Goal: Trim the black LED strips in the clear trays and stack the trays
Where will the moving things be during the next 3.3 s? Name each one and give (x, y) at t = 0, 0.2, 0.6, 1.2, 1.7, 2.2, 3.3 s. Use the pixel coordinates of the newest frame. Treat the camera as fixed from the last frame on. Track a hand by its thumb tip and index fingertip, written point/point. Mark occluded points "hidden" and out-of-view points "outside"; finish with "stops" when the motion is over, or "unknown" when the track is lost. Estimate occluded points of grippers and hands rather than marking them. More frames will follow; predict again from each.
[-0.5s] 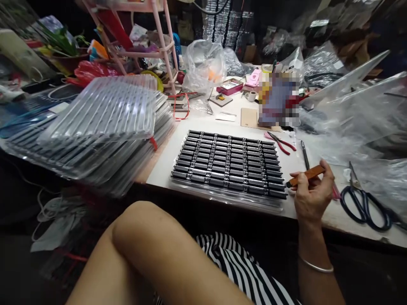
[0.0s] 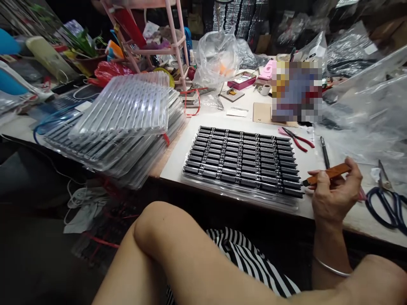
orange-handled knife: (327, 175) (330, 174) (338, 175) (338, 184) stops
clear ribbed plastic lid: (127, 105) (127, 105) (127, 105) (127, 105) (127, 105) (122, 102) (242, 156)
right hand: (317, 174)/(348, 159) (318, 175)/(350, 159) (334, 177)/(351, 164) (284, 203)/(308, 178) (281, 192)/(302, 171) (288, 194)/(298, 173) (308, 169)/(300, 159)

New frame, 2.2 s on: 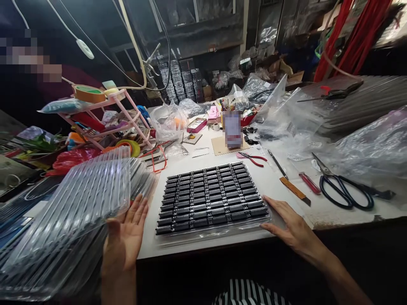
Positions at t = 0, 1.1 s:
clear ribbed plastic lid: (78, 202) (213, 198)
left hand: (112, 214)/(133, 200) (156, 218)/(158, 212)
right hand: (262, 222)/(261, 195) (261, 193)/(258, 182)

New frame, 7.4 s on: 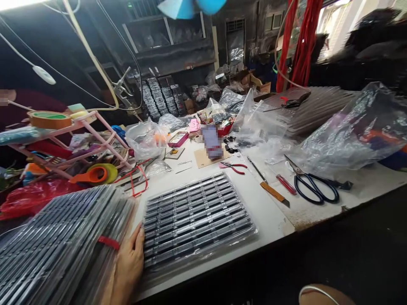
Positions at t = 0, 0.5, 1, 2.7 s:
clear tray of black LED strips: (196, 222) (196, 222) (196, 222) (377, 304)
clear ribbed plastic lid: (196, 219) (196, 219) (196, 219) (381, 302)
left hand: (141, 230)/(145, 222) (141, 230)/(144, 224) (141, 228)/(142, 222) outside/(327, 271)

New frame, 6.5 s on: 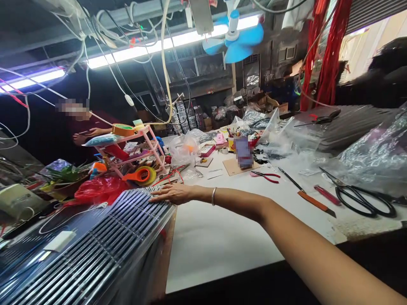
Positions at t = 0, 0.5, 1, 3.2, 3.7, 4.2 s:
clear tray of black strips with white marks: (102, 246) (104, 246) (194, 218) (239, 226) stops
clear ribbed plastic lid: (102, 243) (103, 243) (193, 215) (237, 225) stops
right hand: (171, 197)/(152, 203) (169, 203)/(154, 205) (245, 178)/(243, 182) unknown

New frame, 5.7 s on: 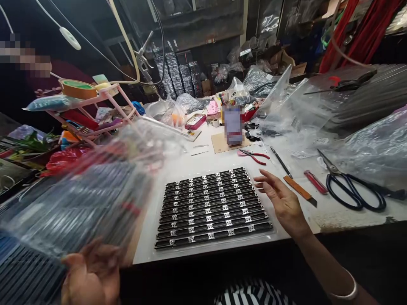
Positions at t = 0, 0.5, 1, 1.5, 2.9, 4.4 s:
clear ribbed plastic lid: (92, 193) (71, 216) stops
left hand: (81, 250)/(108, 240) (133, 227)/(136, 217) (169, 235)/(161, 214) (171, 238)/(163, 215) (170, 234)/(166, 213) (159, 230)/(156, 214)
right hand: (265, 185)/(259, 171) (261, 194)/(256, 186) (261, 196)/(257, 186) (260, 199)/(258, 186) (239, 304)/(237, 304) (251, 288)/(239, 276)

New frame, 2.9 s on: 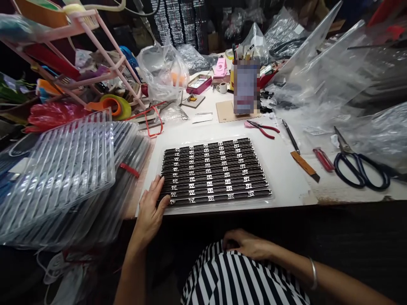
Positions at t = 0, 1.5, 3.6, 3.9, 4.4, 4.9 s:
left hand: (168, 195)/(164, 177) (157, 191)/(153, 177) outside/(158, 298) (166, 206)/(171, 210) (141, 194)/(147, 188) (151, 184)/(150, 177)
right hand: (228, 250)/(225, 250) (242, 241)/(232, 231) (237, 271)/(233, 255) (219, 243)/(217, 244) (200, 230)/(197, 225) (272, 186)/(265, 179)

